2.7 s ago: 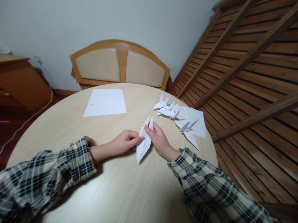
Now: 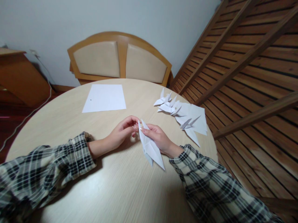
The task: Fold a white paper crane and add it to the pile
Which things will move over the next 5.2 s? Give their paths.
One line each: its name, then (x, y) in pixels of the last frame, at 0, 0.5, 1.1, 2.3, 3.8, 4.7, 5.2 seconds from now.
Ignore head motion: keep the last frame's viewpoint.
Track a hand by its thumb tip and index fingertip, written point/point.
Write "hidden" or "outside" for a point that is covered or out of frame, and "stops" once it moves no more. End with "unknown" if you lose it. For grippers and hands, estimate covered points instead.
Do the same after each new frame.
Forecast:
white paper crane: (150, 146) (150, 146) (149, 145) (148, 144) (149, 142) (146, 139) (144, 137)
left hand: (139, 128)/(139, 125) (139, 128)/(140, 125) (139, 128)/(139, 125) (139, 127)/(138, 125) (141, 128)/(137, 128) (139, 123)/(136, 131) (136, 118)/(133, 126)
right hand: (140, 130)/(135, 132) (141, 129)/(136, 132) (140, 129)/(135, 131) (139, 127)/(138, 131) (143, 123)/(143, 127) (143, 122)/(141, 124) (139, 127)/(139, 128)

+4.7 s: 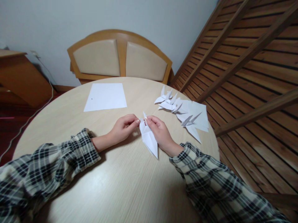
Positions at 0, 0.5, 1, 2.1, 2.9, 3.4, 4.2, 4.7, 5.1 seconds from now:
white paper crane: (148, 137) (145, 135) (145, 132) (144, 130) (141, 117) (141, 121) stops
left hand: (140, 121)/(137, 129) (137, 116)/(135, 125) (135, 114)/(132, 123) (140, 120)/(135, 130) (139, 118)/(139, 124) (138, 117)/(137, 126) (138, 118)/(136, 126) (138, 122)/(137, 127) (135, 120)/(135, 125)
right hand: (145, 119)/(143, 122) (140, 125)/(141, 126) (142, 123)/(140, 127) (144, 121)/(146, 126) (145, 121)/(145, 120) (146, 121)/(146, 122) (142, 123)/(146, 128) (141, 124)/(141, 130) (141, 124)/(143, 132)

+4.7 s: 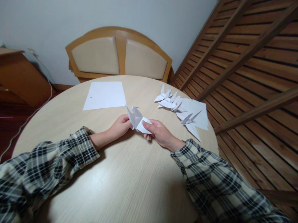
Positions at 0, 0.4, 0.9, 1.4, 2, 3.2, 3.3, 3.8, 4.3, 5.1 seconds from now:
white paper crane: (137, 121) (139, 121) (138, 130) (141, 127) (142, 123) (143, 126) (143, 126) (144, 120) (144, 122) (138, 122)
left hand: (138, 121)/(136, 125) (135, 118)/(134, 123) (135, 124)/(129, 128) (136, 119)/(131, 126) (136, 115)/(131, 123) (137, 118)/(131, 126) (137, 117)/(131, 125) (135, 112)/(128, 121) (136, 115)/(130, 122) (134, 110)/(134, 120)
right hand: (141, 123)/(141, 129) (141, 123)/(142, 130) (141, 129)/(147, 136) (144, 127)/(150, 134) (147, 123)/(151, 130) (148, 127)/(155, 132) (148, 126)/(154, 132) (148, 120)/(153, 128) (148, 124)/(153, 130) (145, 125)/(146, 133)

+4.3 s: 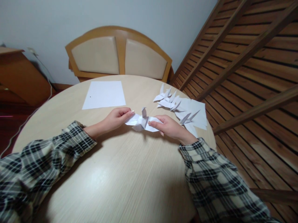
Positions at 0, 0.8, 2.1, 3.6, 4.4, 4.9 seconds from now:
white paper crane: (142, 121) (137, 121) (137, 120) (136, 123) (137, 122) (139, 121)
left hand: (135, 114)/(129, 121) (133, 109)/(134, 119) (134, 107)/(136, 117) (133, 109)/(128, 124) (136, 114)/(137, 119) (137, 115)/(138, 117)
right hand: (147, 123)/(152, 129) (144, 124)/(145, 132) (142, 128)/(143, 128) (140, 132)/(142, 133) (141, 130)/(145, 133) (149, 115)/(148, 127)

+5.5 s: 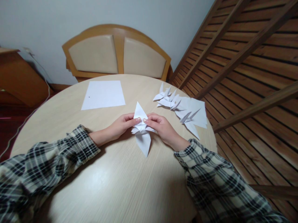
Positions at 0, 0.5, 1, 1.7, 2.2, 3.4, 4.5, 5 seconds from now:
white paper crane: (142, 128) (142, 130) (138, 118) (136, 116) (138, 113) (156, 88) (151, 91) (151, 91)
left hand: (141, 121)/(143, 122) (142, 122)/(142, 126) (132, 107)/(134, 114) (132, 106)/(132, 111) (128, 107)/(128, 110) (126, 107)/(126, 109) (128, 107)/(128, 112) (114, 105)/(113, 102)
right hand: (143, 120)/(148, 126) (145, 121)/(149, 126) (149, 114)/(145, 121) (144, 120)/(142, 123) (148, 116)/(151, 124) (158, 95)/(156, 96) (140, 108)/(137, 99) (143, 113)/(138, 106)

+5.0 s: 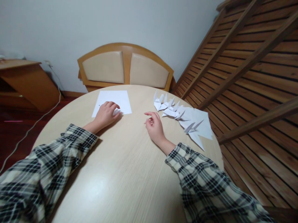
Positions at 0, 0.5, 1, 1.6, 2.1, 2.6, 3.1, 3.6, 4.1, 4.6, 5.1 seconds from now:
white sheet of paper: (113, 102) (117, 104) (133, 117) (132, 117) (132, 118) (133, 119) (141, 127) (148, 131) (143, 134) (141, 144) (140, 146)
left hand: (121, 113)/(121, 110) (125, 119)/(127, 116) (122, 122)/(124, 121) (115, 119)/(117, 114) (117, 124)/(119, 115) (116, 130)/(123, 120) (116, 129)/(119, 116) (111, 110)/(111, 115) (126, 117)/(128, 118) (128, 120)/(131, 116) (132, 122)/(130, 115)
right hand: (148, 121)/(144, 115) (148, 121)/(144, 116) (136, 132)/(134, 125) (136, 132)/(134, 125) (133, 147)/(133, 127) (138, 134)/(134, 133) (132, 140)/(134, 143) (139, 130)/(140, 128) (132, 138)/(131, 130) (137, 126)/(139, 125) (147, 120)/(146, 126)

